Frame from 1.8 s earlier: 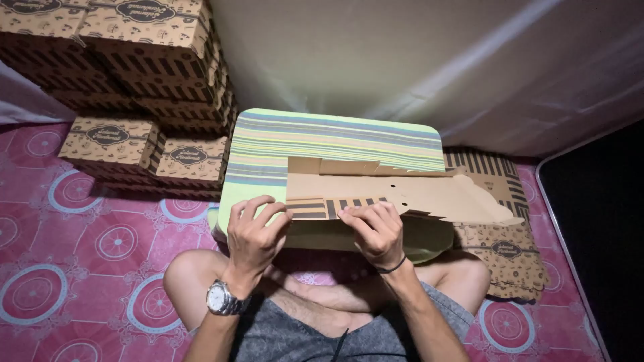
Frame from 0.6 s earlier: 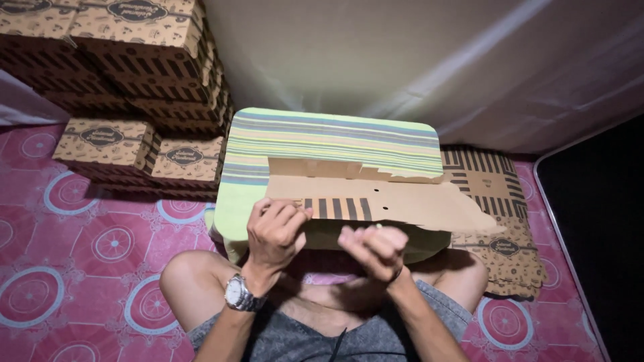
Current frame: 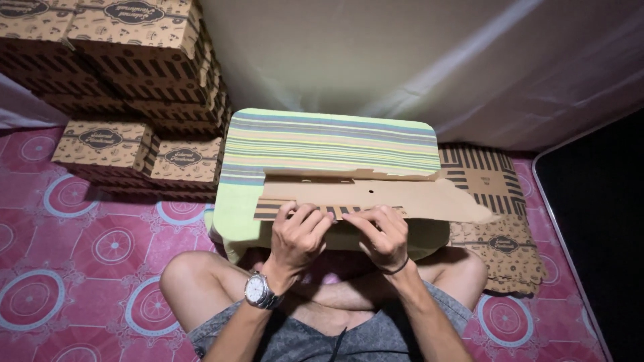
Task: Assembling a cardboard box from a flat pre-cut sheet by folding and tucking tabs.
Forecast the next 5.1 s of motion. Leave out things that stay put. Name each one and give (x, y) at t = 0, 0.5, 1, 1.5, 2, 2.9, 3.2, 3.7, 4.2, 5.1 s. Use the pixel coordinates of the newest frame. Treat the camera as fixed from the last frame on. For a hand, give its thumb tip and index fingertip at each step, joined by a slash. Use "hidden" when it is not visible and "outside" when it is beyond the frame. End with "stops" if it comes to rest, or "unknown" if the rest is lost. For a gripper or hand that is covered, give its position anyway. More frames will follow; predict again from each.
brown printed cardboard box blank: (365, 197) (364, 197) (347, 192) (340, 195) (333, 193) (326, 195) stops
left hand: (330, 212)/(330, 218) (327, 218)/(335, 221) (308, 213)/(318, 214) (327, 221)/(330, 216) (333, 218)/(347, 211) (343, 217)/(355, 215) (348, 215)/(359, 212) (347, 214)/(357, 212) (340, 212)/(350, 213) (364, 220)/(367, 220)
right hand: (357, 216)/(346, 219) (360, 225)/(342, 216) (354, 213)/(341, 209) (356, 237)/(350, 234) (368, 214)/(356, 213) (384, 213)/(370, 209) (404, 213)/(389, 213) (418, 209)/(406, 213) (427, 206)/(421, 213) (385, 220)/(372, 217)

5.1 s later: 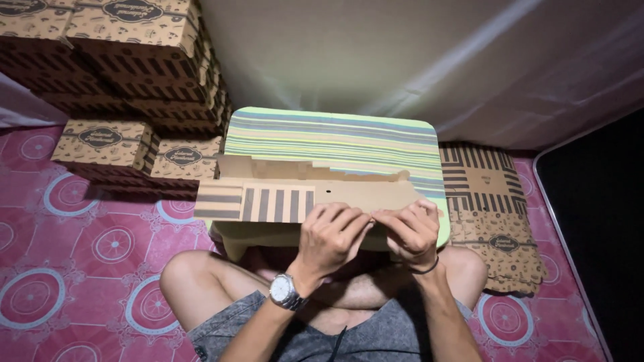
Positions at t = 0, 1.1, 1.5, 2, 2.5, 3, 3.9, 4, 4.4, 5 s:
brown printed cardboard box blank: (324, 195) (366, 190) (360, 183) (331, 168) (339, 169) stops
left hand: (365, 219)/(368, 219) (283, 205)/(257, 172) (283, 229)/(285, 217) (295, 248)/(289, 216) (330, 213)/(325, 205) (283, 213)/(289, 206) (298, 236)/(287, 220) (295, 240)/(291, 221) (305, 254)/(292, 213) (299, 214)/(295, 189)
right hand: (386, 219)/(373, 216) (420, 200)/(450, 183) (385, 177)/(433, 161) (376, 158)/(387, 133) (377, 209)/(380, 187) (411, 216)/(396, 208) (389, 238)/(389, 213) (395, 256)/(388, 212) (387, 257)/(405, 202) (386, 212)/(391, 215)

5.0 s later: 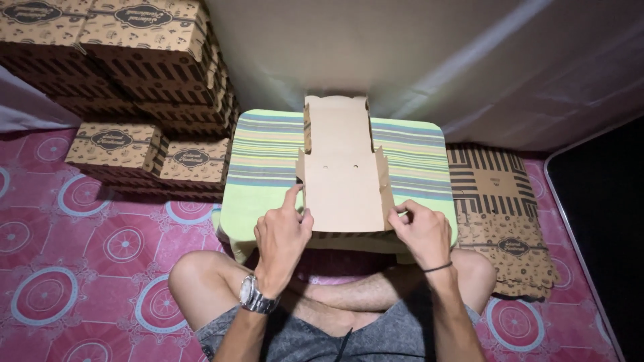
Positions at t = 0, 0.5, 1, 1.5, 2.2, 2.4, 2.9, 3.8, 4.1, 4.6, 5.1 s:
left hand: (305, 213)/(301, 188) (372, 232)/(375, 218) (391, 221)/(384, 209) (395, 224)/(383, 215) (389, 222)/(385, 219) (388, 222)/(385, 219) (385, 224)/(385, 220) (387, 229)/(386, 220) (387, 231)/(388, 221) (389, 226)/(392, 216) (386, 219)/(389, 216)
right hand: (392, 212)/(397, 215) (389, 214)/(392, 214) (401, 214)/(401, 201) (397, 219)/(395, 204) (408, 222)/(413, 199) (401, 220)/(411, 195) (389, 218)/(400, 197) (395, 222)/(401, 204) stops

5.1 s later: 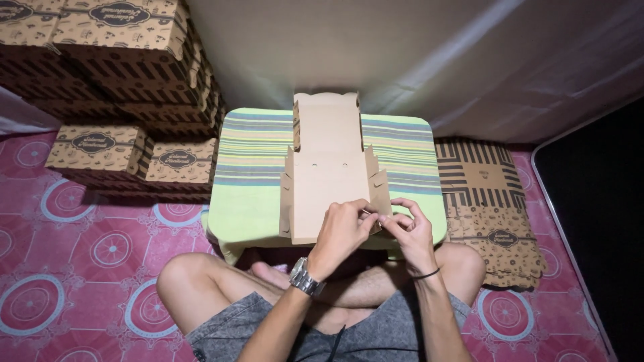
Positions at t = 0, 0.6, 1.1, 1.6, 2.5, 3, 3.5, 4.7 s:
left hand: (373, 218)/(376, 215) (371, 223)/(374, 214) (376, 226)/(375, 212) (375, 225)/(372, 211) (372, 226)/(371, 201) (344, 207)/(354, 189) (298, 217)/(279, 199) (286, 225)/(282, 210)
right hand: (381, 220)/(391, 201) (381, 223)/(390, 206) (384, 219)/(392, 205) (385, 220)/(390, 207) (381, 223)/(382, 212) (377, 224)/(389, 207) (382, 216)/(385, 195) (306, 244)/(306, 212)

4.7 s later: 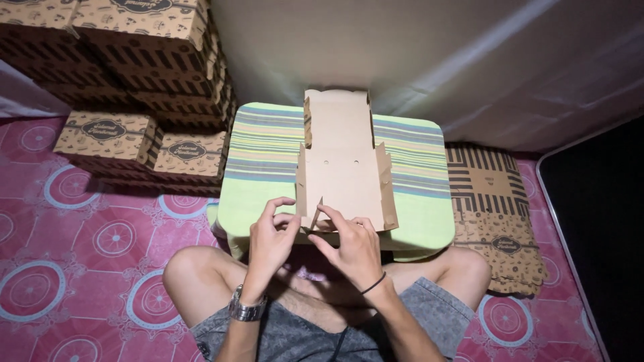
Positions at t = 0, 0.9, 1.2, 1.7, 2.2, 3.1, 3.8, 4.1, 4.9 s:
left hand: (298, 220)/(294, 205) (300, 222)/(289, 207) (305, 222)/(291, 208) (308, 223)/(294, 209) (306, 223)/(295, 211) (311, 223)/(295, 210) (307, 224)/(296, 212) (300, 218)/(298, 212) (315, 227)/(306, 209)
right hand: (316, 240)/(318, 208) (313, 237)/(315, 212) (311, 238)/(313, 214) (314, 238)/(315, 215) (318, 230)/(315, 210) (317, 226)/(314, 211) (317, 227)/(316, 214) (320, 224)/(317, 212) (324, 217)/(318, 211)

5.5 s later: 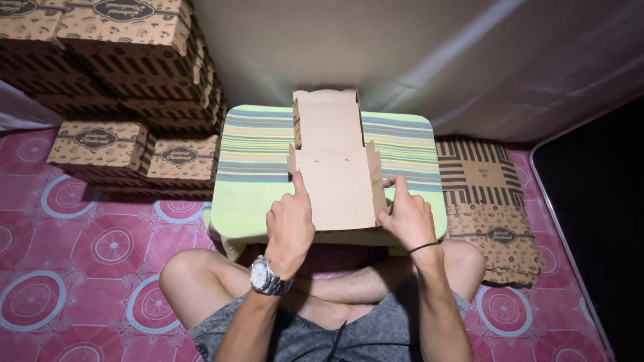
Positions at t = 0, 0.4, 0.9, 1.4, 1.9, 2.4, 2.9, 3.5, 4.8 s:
brown printed cardboard box blank: (332, 165) (332, 165) (334, 170) (337, 175) (337, 176) (336, 176) (338, 176) (341, 189) (338, 185)
left hand: (298, 217)/(295, 176) (294, 221)/(295, 215) (299, 232)/(294, 221) (309, 234)/(291, 212) (307, 194)/(292, 162) (303, 189)/(302, 159) (309, 185)/(300, 179) (309, 189)/(304, 182) (319, 165)/(327, 160)
right hand: (385, 214)/(389, 186) (383, 214)/(385, 210) (382, 222)/(387, 211) (378, 227)/(389, 197) (379, 192)/(384, 164) (367, 176)/(369, 159) (376, 186)/(388, 148) (381, 183)/(385, 179) (354, 178)/(353, 170)

